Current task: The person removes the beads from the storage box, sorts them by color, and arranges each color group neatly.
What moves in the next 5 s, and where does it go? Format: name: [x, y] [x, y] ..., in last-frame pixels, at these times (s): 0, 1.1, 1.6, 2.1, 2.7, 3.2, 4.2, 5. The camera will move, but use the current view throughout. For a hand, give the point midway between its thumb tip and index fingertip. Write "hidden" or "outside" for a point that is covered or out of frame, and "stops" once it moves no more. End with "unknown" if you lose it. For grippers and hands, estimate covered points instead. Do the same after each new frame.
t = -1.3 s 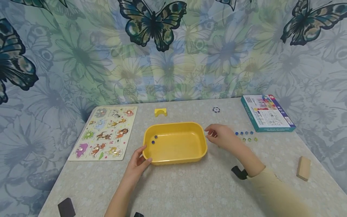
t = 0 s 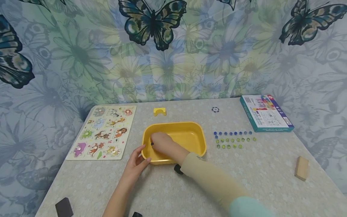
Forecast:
blue glass bead: [152, 143] [213, 130] [222, 136] stops
blue glass bead: [155, 136] [155, 136] [155, 136] [155, 136] [155, 136] [155, 136] [154, 140] [166, 143]
right hand: [150, 146] [208, 133] [218, 137] [217, 137] [216, 130] [178, 132] [151, 142] [162, 142]

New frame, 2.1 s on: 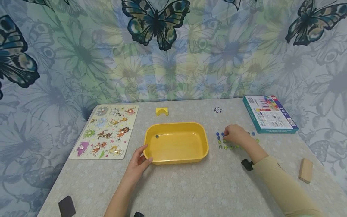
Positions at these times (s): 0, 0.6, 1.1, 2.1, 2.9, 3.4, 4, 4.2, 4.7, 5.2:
blue glass bead: [157, 136] [157, 136] [157, 136] [156, 140] [168, 143] [220, 129] [229, 136] stops
right hand: [220, 138] [218, 131] [180, 132] [153, 142] [164, 142] [214, 131] [225, 137] stops

